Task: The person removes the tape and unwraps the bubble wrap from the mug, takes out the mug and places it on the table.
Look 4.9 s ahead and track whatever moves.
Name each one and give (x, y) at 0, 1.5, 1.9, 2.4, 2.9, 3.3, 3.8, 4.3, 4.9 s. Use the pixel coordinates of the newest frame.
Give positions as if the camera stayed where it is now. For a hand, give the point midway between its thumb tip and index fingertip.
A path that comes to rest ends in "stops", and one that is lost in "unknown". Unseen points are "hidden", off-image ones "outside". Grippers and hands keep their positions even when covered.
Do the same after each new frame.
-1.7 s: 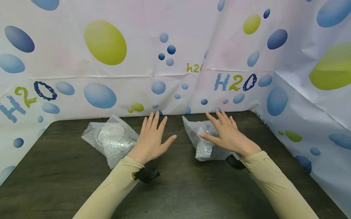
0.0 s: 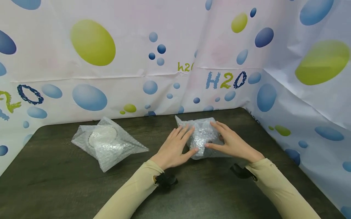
bubble wrap sheet: (202, 139) (200, 154) (198, 154) (198, 154) (199, 154) stops
left hand: (195, 139) (199, 154) (199, 155) (198, 155) (199, 154) (199, 154) (199, 152) (200, 152) (201, 151)
right hand: (209, 134) (207, 150) (203, 152) (202, 152) (205, 147) (206, 152) (210, 155) (213, 152) (213, 142)

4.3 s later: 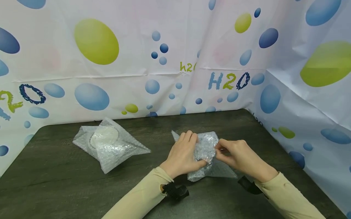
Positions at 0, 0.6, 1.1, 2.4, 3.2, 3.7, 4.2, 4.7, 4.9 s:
bubble wrap sheet: (204, 155) (205, 155) (203, 155) (201, 148) (201, 148) (202, 147) (203, 145) stops
left hand: (202, 154) (204, 153) (195, 141) (185, 124) (185, 137) (201, 149) stops
right hand: (216, 154) (216, 144) (215, 140) (211, 158) (214, 156) (219, 148) (225, 143) (231, 141) (232, 141)

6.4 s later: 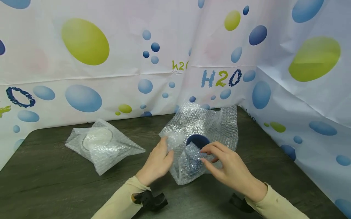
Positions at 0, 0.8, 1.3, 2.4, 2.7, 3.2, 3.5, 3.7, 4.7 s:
blue mug: (197, 150) (197, 150) (197, 150) (196, 152) (196, 152) (199, 147) (201, 145) (202, 144) (211, 139)
bubble wrap sheet: (200, 143) (200, 146) (198, 149) (197, 152) (197, 152) (193, 152) (192, 153) (193, 152) (203, 150)
left hand: (168, 143) (161, 148) (155, 143) (150, 142) (150, 143) (148, 143) (148, 144) stops
right hand: (202, 158) (190, 156) (177, 164) (193, 176) (193, 174) (203, 168) (212, 162) (214, 162) (226, 155)

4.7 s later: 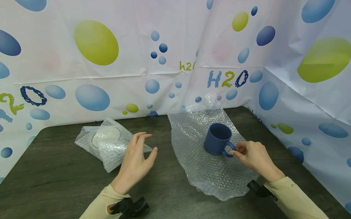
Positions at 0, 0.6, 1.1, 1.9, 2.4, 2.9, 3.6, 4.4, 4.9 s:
blue mug: (218, 139) (226, 138) (231, 137) (231, 136) (233, 137) (232, 133) (212, 125) (188, 128) (180, 132)
bubble wrap sheet: (210, 150) (218, 148) (223, 147) stops
left hand: (153, 142) (151, 143) (150, 143) (145, 143) (138, 142) (131, 144) (122, 146) (109, 148) (105, 148)
right hand: (233, 155) (242, 152) (247, 151) (240, 145) (243, 146) (241, 142) (222, 136) (198, 138) (188, 140)

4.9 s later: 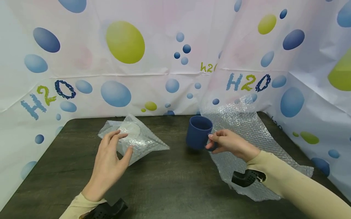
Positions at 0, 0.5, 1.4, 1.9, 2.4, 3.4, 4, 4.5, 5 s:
left hand: (129, 142) (128, 142) (128, 141) (128, 142) (126, 142) (119, 143) (119, 143) (123, 145) (126, 144)
right hand: (207, 140) (204, 144) (208, 147) (209, 149) (209, 150) (201, 139) (165, 137) (151, 136) (144, 136)

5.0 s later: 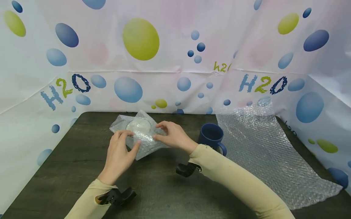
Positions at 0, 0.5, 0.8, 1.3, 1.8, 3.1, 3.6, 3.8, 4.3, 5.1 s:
bubble wrap sheet: (141, 134) (141, 134) (142, 134) (142, 135) (142, 135) (145, 135) (152, 140) (152, 140) stops
left hand: (136, 140) (136, 138) (135, 137) (135, 139) (135, 140) (137, 155) (150, 167) (153, 167) (154, 161) (151, 154)
right hand: (154, 132) (151, 129) (148, 128) (149, 126) (153, 119) (160, 119) (167, 122) (168, 123) (172, 130) (175, 140)

